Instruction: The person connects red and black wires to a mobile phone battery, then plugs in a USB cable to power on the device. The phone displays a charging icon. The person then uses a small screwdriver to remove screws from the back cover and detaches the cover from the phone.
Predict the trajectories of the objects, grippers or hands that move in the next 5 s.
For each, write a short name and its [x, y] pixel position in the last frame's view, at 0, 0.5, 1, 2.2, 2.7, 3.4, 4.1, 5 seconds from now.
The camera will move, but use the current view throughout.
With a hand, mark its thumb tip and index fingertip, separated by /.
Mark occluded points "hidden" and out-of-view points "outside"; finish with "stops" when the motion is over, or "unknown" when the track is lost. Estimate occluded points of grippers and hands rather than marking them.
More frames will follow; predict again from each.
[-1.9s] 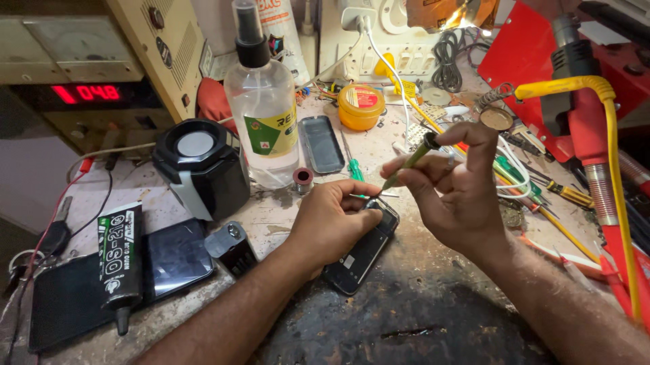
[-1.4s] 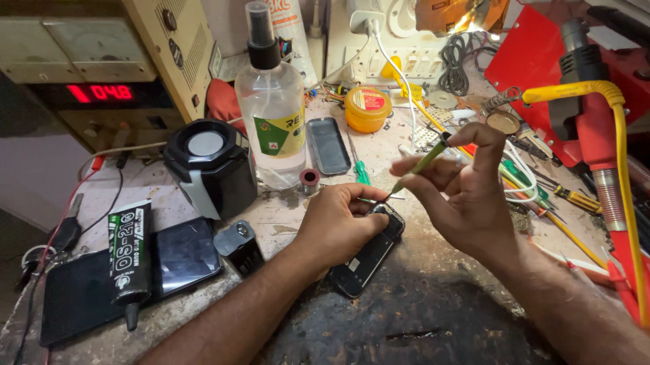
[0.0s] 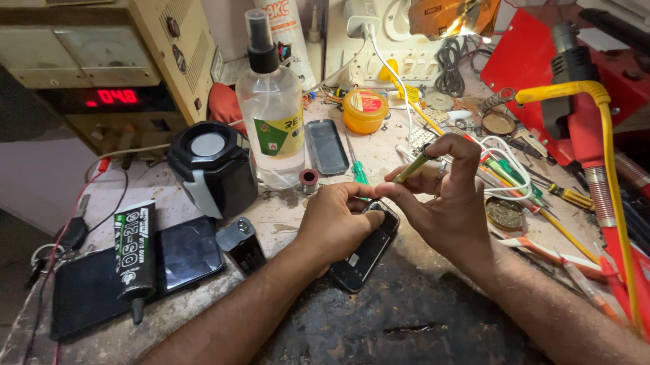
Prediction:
black phone with open back: [367, 250] [366, 246] [366, 238] [387, 232] [379, 238] [377, 222] [379, 232] [380, 238]
olive-green precision screwdriver with black cap: [408, 170] [428, 163] [415, 189] [475, 136] [457, 162] [427, 165] [417, 178] [451, 138]
left hand: [385, 217]/[382, 201] [377, 210]/[372, 192] [374, 208]/[360, 188] [397, 231]/[383, 214] [395, 229]/[379, 210] [393, 202]/[385, 184] [390, 209]/[391, 185] [390, 211]/[393, 189]
right hand: [386, 185]/[432, 150] [420, 157]/[420, 158] [396, 197]/[399, 186] [469, 139]/[466, 158] [441, 167]/[441, 171] [413, 171]/[406, 171] [399, 194]/[394, 179] [449, 138]/[452, 123]

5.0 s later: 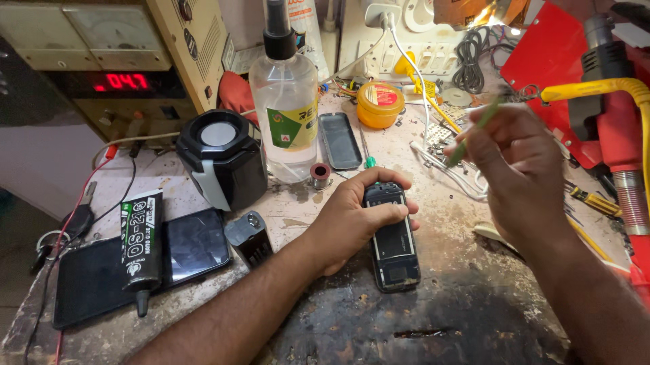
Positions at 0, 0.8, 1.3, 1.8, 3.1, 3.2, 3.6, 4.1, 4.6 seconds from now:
black phone with open back: [392, 237] [392, 238] [389, 241] [376, 241] stops
olive-green precision screwdriver with black cap: [472, 134] [453, 150] [451, 151] [462, 144] [441, 159] [443, 158] [442, 158] [430, 172] [420, 169]
left hand: [404, 210]/[408, 186] [403, 209]/[405, 187] [398, 188]/[407, 188] [392, 182]/[400, 193] [390, 179]/[401, 195] [389, 178]/[400, 195] [390, 179]/[401, 194] [392, 198]/[403, 193] [389, 196]/[398, 190]
right hand: [471, 134]/[474, 118] [445, 156]/[505, 120] [442, 158]/[499, 125] [458, 148]/[520, 111] [435, 168]/[489, 132] [434, 168]/[489, 130] [435, 169]/[489, 132] [439, 183]/[477, 157] [410, 188]/[446, 153]

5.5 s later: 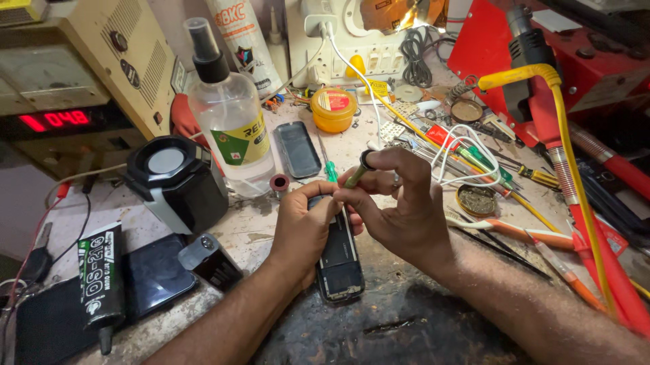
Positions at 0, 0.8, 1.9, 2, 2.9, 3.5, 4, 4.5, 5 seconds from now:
black phone with open back: [338, 249] [339, 246] [347, 246] [348, 245] [348, 239] [347, 239] [346, 243] [349, 245] [350, 250]
olive-green precision screwdriver with black cap: [354, 177] [479, 149] [430, 140] [393, 167] [387, 176] [402, 146] [381, 182] [411, 165] [421, 135]
left hand: [340, 194]/[347, 192] [347, 199]/[333, 187] [363, 220]/[361, 197] [364, 223]/[362, 197] [360, 221]/[352, 189] [357, 213]/[350, 186] [362, 218]/[353, 191] [363, 221]/[353, 193] [360, 221]/[346, 197]
right hand: [342, 196]/[376, 157] [467, 157]/[472, 150] [419, 154]/[413, 156] [375, 186]/[370, 184] [371, 198]/[365, 186] [400, 144]/[384, 133] [362, 200]/[357, 191] [393, 176]/[399, 171] [403, 150]/[410, 145]

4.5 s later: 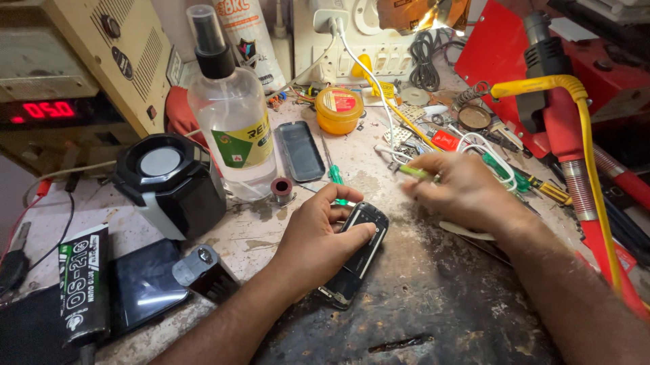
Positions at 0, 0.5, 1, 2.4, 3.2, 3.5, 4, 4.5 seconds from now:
black phone with open back: [355, 254] [357, 260] [360, 255] [345, 264] stops
olive-green precision screwdriver with black cap: [421, 174] [432, 144] [451, 122] [385, 164] [379, 167] stops
round magnet covered in screws: [405, 153] [414, 141] [423, 127] [345, 188] [348, 186] [347, 184] [352, 182] [345, 178]
left hand: [372, 231]/[362, 201] [370, 231]/[355, 204] [373, 234]/[360, 208] [331, 185]/[337, 167] [337, 187]/[338, 164] [337, 186]/[339, 163] [349, 197]/[339, 156] [346, 194]/[337, 160]
right hand: [403, 185]/[408, 179] [412, 158]/[419, 153] [418, 138]/[428, 122] [365, 178]/[355, 177] [365, 184]/[355, 171] [366, 182]/[356, 168] [365, 179]/[354, 171] [363, 178]/[358, 179]

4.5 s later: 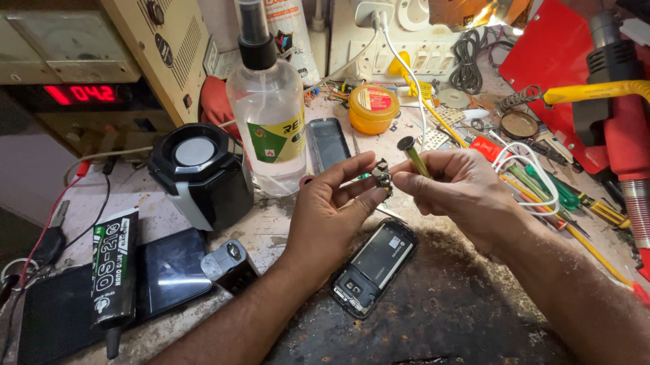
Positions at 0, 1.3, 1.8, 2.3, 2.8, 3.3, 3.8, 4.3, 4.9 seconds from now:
olive-green precision screwdriver with black cap: [419, 165] [417, 160] [417, 161] [417, 161] [419, 163] [473, 131] [401, 170] [498, 127] [501, 133]
round magnet covered in screws: [381, 177] [380, 179] [382, 183] [384, 186] [385, 184] [434, 142] [395, 153] [398, 144] [398, 144]
left hand: [380, 195]/[373, 158] [384, 199]/[368, 161] [389, 204]/[371, 164] [391, 205]/[377, 167] [391, 205]/[369, 152] [366, 183]/[355, 150] [360, 181]/[353, 157] [368, 189]/[368, 172] [375, 192]/[374, 176]
right hand: [400, 179]/[393, 179] [402, 160]/[395, 179] [403, 169]/[391, 174] [407, 166]/[397, 182] [409, 165]/[392, 170] [444, 139]/[442, 135] [398, 164]/[403, 152] [488, 130]/[479, 117] [492, 134]/[490, 124]

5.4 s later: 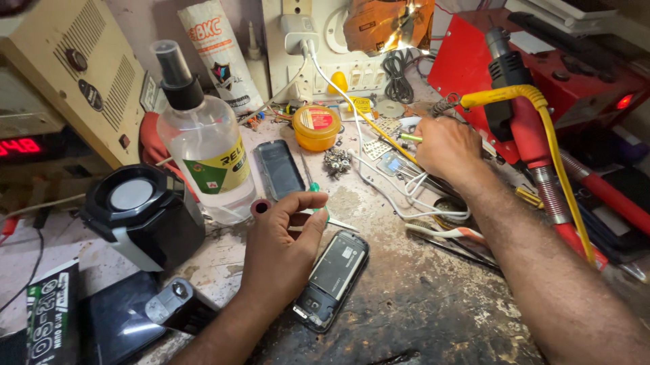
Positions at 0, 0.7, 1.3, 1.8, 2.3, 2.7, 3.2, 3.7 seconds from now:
olive-green precision screwdriver with black cap: [414, 139] [403, 135] [444, 168] [455, 174] [441, 219] [457, 225] [449, 143] [454, 150]
right hand: [422, 145]/[417, 139] [404, 145]/[414, 149] [445, 172]/[448, 171] [466, 181]/[467, 170] [452, 223]/[436, 199] [455, 216]/[447, 198] [461, 156]/[462, 149] [464, 160]/[460, 155]

